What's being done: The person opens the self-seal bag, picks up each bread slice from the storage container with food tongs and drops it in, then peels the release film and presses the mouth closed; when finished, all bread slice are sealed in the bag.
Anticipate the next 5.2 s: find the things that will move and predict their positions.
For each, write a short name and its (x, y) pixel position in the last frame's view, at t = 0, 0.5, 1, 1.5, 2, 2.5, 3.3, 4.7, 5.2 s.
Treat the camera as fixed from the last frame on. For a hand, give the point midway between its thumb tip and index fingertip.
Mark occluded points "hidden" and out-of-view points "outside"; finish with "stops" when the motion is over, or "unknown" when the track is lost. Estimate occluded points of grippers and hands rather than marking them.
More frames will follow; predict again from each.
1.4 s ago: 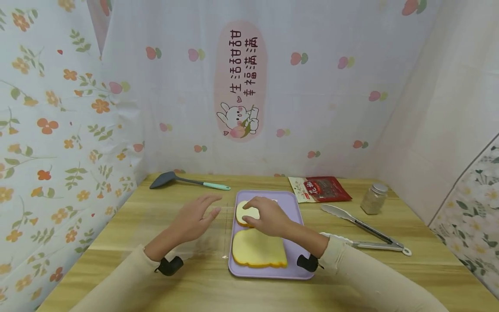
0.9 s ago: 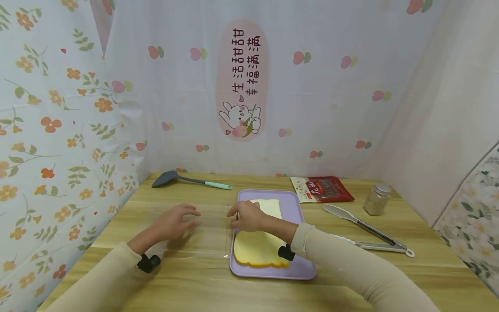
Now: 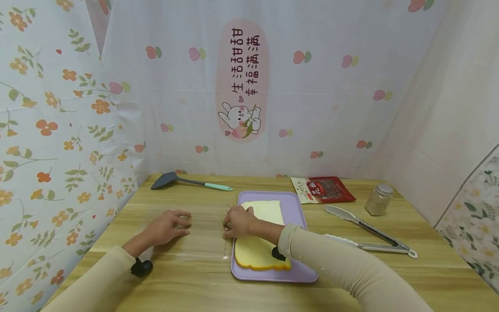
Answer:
left hand: (193, 229) (193, 227) (191, 223) (189, 218) (188, 217) (185, 212) (184, 216) stops
right hand: (227, 237) (225, 236) (224, 236) (216, 231) (213, 233) (211, 232) (210, 222) (229, 223) (249, 222)

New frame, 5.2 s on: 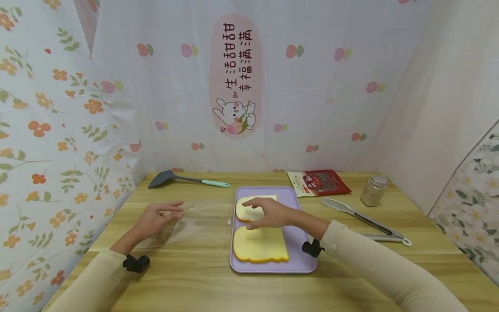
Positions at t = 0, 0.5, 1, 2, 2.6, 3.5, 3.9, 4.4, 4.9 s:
white-tipped food tongs: (366, 226) (366, 226) (366, 226) (364, 226) (365, 226) (365, 226) (361, 223) (347, 225) (336, 234)
right hand: (246, 217) (270, 218) (302, 217) (341, 221) (350, 221) (353, 223) (350, 221) (338, 223) (326, 233)

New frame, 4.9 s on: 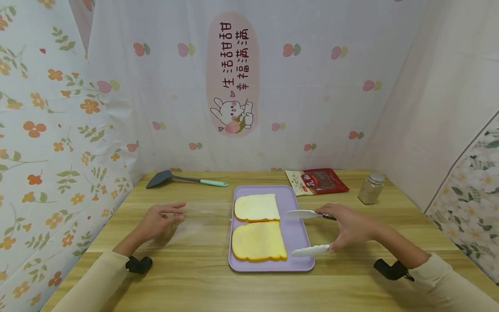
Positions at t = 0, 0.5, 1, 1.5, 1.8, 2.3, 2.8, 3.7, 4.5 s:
white-tipped food tongs: (334, 232) (327, 235) (326, 236) (317, 236) (312, 235) (309, 235) (310, 235) (311, 230) (299, 219)
yellowish bread slice: (259, 242) (259, 242) (259, 242) (259, 242) (259, 242) (259, 242) (258, 242) (259, 237) (246, 222)
right hand: (324, 232) (318, 236) (317, 237) (308, 238) (302, 237) (300, 237) (300, 238) (303, 232) (288, 220)

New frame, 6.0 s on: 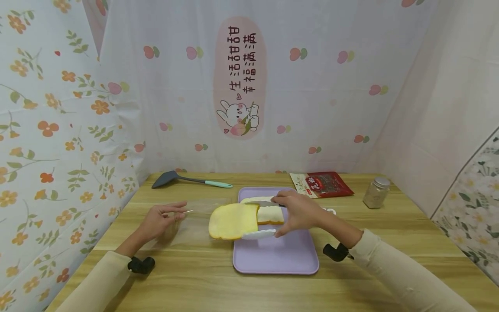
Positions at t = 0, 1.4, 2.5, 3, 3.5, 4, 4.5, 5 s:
white-tipped food tongs: (283, 217) (256, 219) (254, 220) (246, 222) (245, 223) (245, 224) (245, 223) (256, 222)
yellowish bread slice: (234, 221) (211, 223) (208, 223) (200, 225) (199, 226) stops
right hand: (275, 219) (249, 220) (244, 221) (237, 223) (237, 224) (237, 224) (238, 224) (249, 222)

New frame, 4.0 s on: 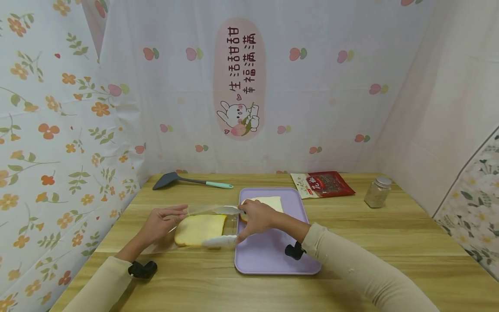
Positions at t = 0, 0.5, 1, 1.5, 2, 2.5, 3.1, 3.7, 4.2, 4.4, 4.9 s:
white-tipped food tongs: (246, 224) (246, 224) (258, 222) (277, 220) (293, 217) (305, 211) (305, 206) (307, 203) (306, 205) stops
right hand: (238, 225) (239, 224) (250, 223) (269, 221) (287, 218) (297, 211) (297, 206) (297, 204) (297, 206) stops

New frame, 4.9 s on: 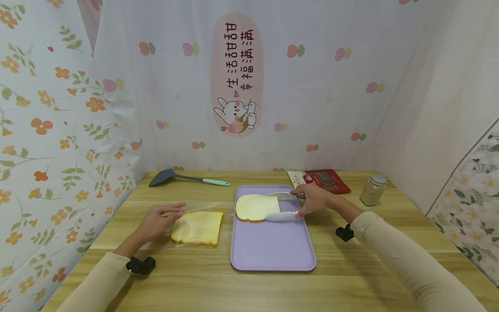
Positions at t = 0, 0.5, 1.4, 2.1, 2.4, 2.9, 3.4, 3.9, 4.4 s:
white-tipped food tongs: (304, 205) (304, 207) (289, 215) (277, 218) (271, 219) (262, 219) (253, 220) (247, 220) (247, 222)
pale bread slice: (257, 207) (257, 208) (239, 218) (227, 220) (221, 221) (213, 222) (203, 223) (198, 223) (198, 225)
right hand: (294, 206) (296, 207) (280, 216) (269, 219) (263, 220) (254, 221) (244, 222) (239, 222) (239, 223)

